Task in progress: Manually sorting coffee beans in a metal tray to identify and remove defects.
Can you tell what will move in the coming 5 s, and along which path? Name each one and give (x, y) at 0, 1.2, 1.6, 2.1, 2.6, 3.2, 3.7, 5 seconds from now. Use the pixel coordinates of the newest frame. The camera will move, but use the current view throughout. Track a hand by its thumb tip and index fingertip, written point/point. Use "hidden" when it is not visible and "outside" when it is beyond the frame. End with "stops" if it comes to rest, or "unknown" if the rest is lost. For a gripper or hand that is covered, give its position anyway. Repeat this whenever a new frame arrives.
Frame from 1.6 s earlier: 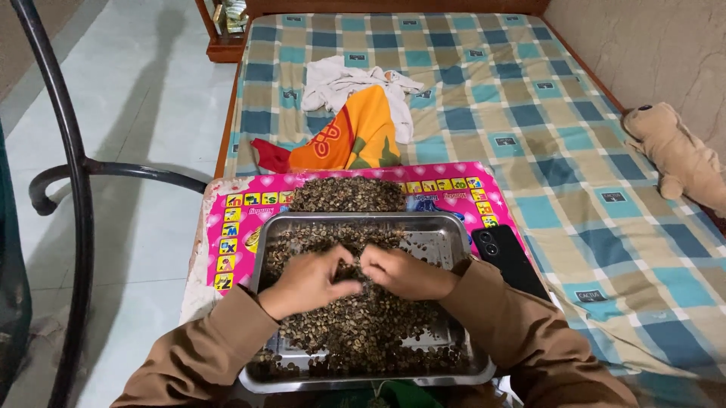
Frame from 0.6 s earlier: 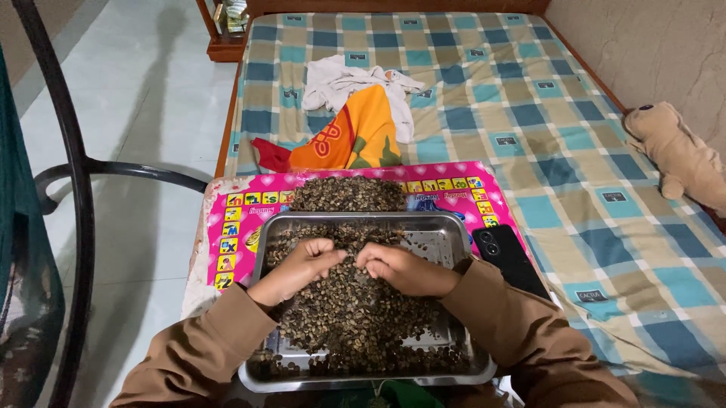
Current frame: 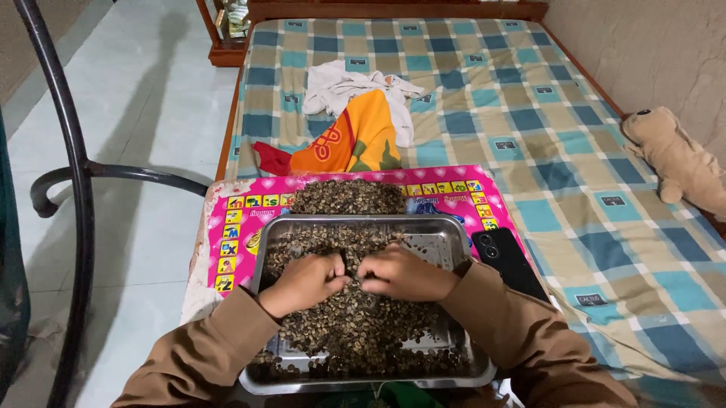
rectangular metal tray: (365, 301) (365, 301) (365, 301) (365, 301) (365, 301) (365, 301) (365, 301) (369, 286)
loose batch of coffee beans: (354, 308) (353, 309) (354, 308) (354, 308) (356, 309) (356, 311) (357, 299) (358, 284)
left hand: (343, 278)/(337, 277) (349, 277)/(339, 266) (346, 276)/(338, 285) (331, 245)/(330, 264) (354, 296)/(347, 294) (349, 268)/(360, 265) (332, 229)/(321, 261) (273, 261)/(275, 236)
right hand: (364, 287)/(358, 276) (370, 298)/(362, 278) (377, 259)/(368, 265) (373, 293)/(362, 280) (380, 253)/(370, 260) (366, 282)/(369, 289) (372, 264)/(368, 275) (462, 236)/(455, 223)

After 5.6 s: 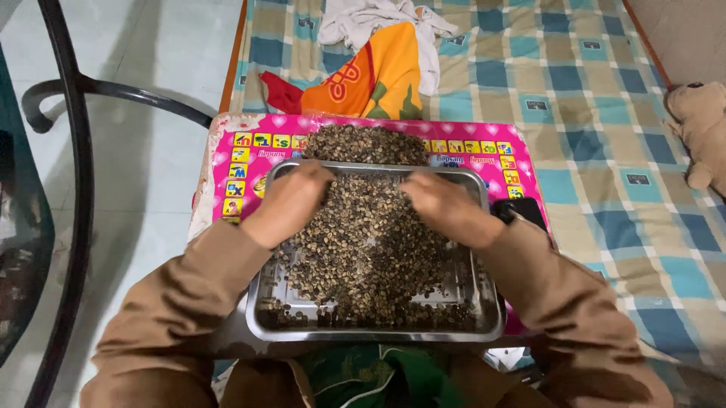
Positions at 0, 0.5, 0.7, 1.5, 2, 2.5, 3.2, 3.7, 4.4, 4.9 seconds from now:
left hand: (317, 185)/(329, 179) (344, 193)/(348, 188) (345, 185)/(351, 172) (371, 202)/(371, 201) (352, 165)/(370, 170) (369, 234)/(363, 225) (365, 179)/(361, 192) (371, 208)/(367, 208) (368, 220)/(355, 213) (357, 172)/(360, 185)
right hand: (413, 193)/(405, 190) (384, 187)/(376, 181) (407, 182)/(396, 176) (409, 191)/(393, 177) (384, 217)/(378, 209) (397, 216)/(395, 220) (410, 185)/(400, 188) (393, 213)/(390, 210) (394, 215)/(395, 208) (403, 193)/(395, 182)

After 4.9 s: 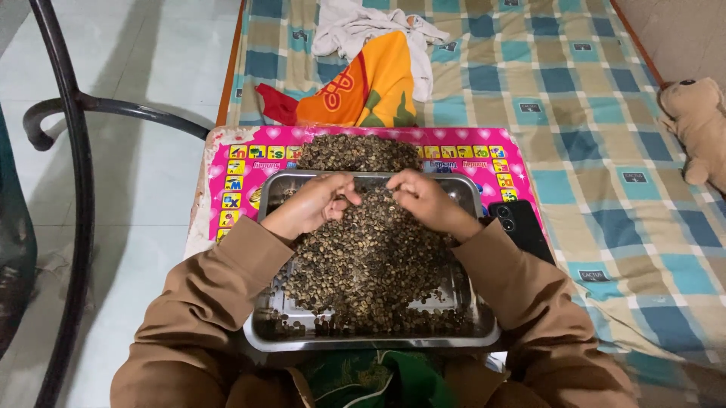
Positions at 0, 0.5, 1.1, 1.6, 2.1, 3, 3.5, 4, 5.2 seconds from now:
loose batch of coffee beans: (363, 257) (363, 260) (361, 258) (361, 265) stops
left hand: (351, 176)/(353, 189) (369, 237)/(358, 231) (348, 181)/(355, 188) (362, 230)/(339, 222) (359, 197)/(349, 221) (365, 213)/(359, 223) (358, 191)/(350, 215) (367, 251)/(356, 245) (354, 225)/(340, 216)
right hand: (396, 195)/(388, 185) (392, 188)/(398, 201) (382, 212)/(387, 216) (382, 230)/(370, 219) (378, 220)/(373, 216) (383, 242)/(377, 231) (384, 207)/(379, 203) (378, 221)/(384, 222) (380, 238)/(383, 227)

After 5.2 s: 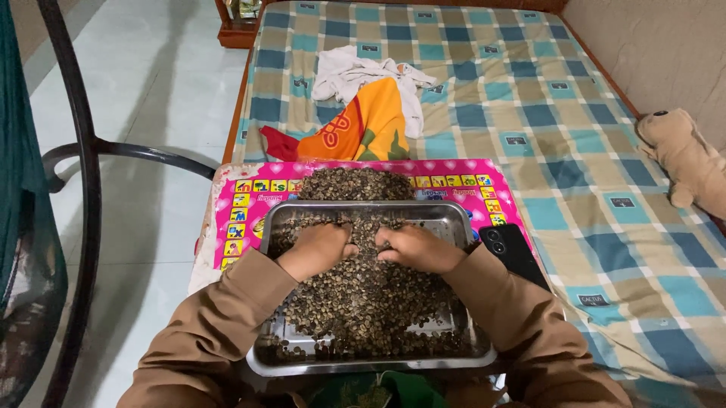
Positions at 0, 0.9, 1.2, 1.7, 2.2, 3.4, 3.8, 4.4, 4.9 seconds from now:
loose batch of coffee beans: (360, 288) (358, 287) (358, 288) (361, 283) (364, 272) (364, 273) (364, 272) (358, 272) (356, 277)
left hand: (354, 245)/(341, 236) (358, 210)/(346, 238) (354, 208)/(349, 231) (355, 202)/(351, 226) (362, 152)/(359, 173) (304, 330)/(311, 268) (313, 342)/(351, 288) (341, 230)/(347, 217) (361, 239)/(362, 239)
right hand: (380, 256)/(382, 246) (377, 246)/(377, 241) (376, 265)/(384, 260) (383, 242)/(377, 239) (386, 194)/(376, 193) (451, 287)/(437, 265) (430, 338)/(401, 284) (390, 248)/(376, 232) (374, 263)/(369, 252)

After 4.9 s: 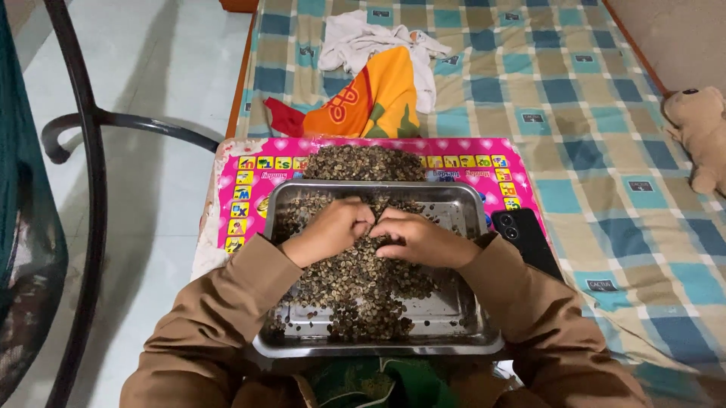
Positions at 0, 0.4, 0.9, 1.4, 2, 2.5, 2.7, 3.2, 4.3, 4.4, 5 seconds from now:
loose batch of coffee beans: (361, 265) (361, 261) (363, 249) (360, 250) (362, 258) (362, 260) (362, 260) (363, 260) stops
left hand: (366, 226)/(367, 227) (304, 344)/(312, 336) (318, 298)/(322, 296) (316, 280)/(335, 262) (372, 242)/(369, 239) (366, 245)/(365, 247) (370, 239)/(366, 241) (369, 240)/(371, 239) (349, 287)/(348, 225) (345, 287)/(346, 222) (361, 242)/(378, 217)
right hand: (379, 251)/(374, 241) (434, 334)/(427, 339) (343, 326)/(300, 333) (387, 240)/(379, 238) (373, 253)/(380, 244) (380, 242)/(381, 242) (380, 237)/(382, 242) (379, 234)/(381, 240) (384, 285)/(376, 215) (390, 285)/(380, 216) (385, 242)/(368, 227)

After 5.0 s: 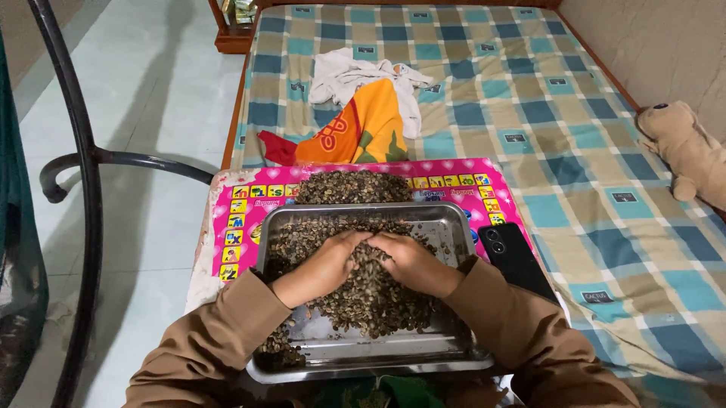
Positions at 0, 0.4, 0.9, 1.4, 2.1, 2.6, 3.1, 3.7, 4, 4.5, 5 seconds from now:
loose batch of coffee beans: (363, 279) (363, 279) (363, 283) (362, 282) (364, 288) (364, 285) (367, 290) (368, 291) (363, 292) (363, 295) (365, 288)
left hand: (356, 258)/(371, 233) (329, 307)/(332, 245) (360, 287)/(359, 255) (332, 269)/(326, 227) (365, 262)/(370, 249) (323, 313)/(335, 246) (359, 278)/(367, 252) (361, 306)/(376, 266) (343, 262)/(360, 255) (346, 262)/(341, 250) (259, 313)/(304, 283)
right hand: (379, 257)/(361, 243) (411, 294)/(385, 239) (380, 279)/(370, 249) (386, 260)/(389, 218) (383, 255)/(365, 251) (413, 294)/(389, 240) (383, 265)/(364, 251) (381, 237)/(369, 226) (370, 295)/(364, 255) (387, 253)/(373, 237) (455, 301)/(436, 278)

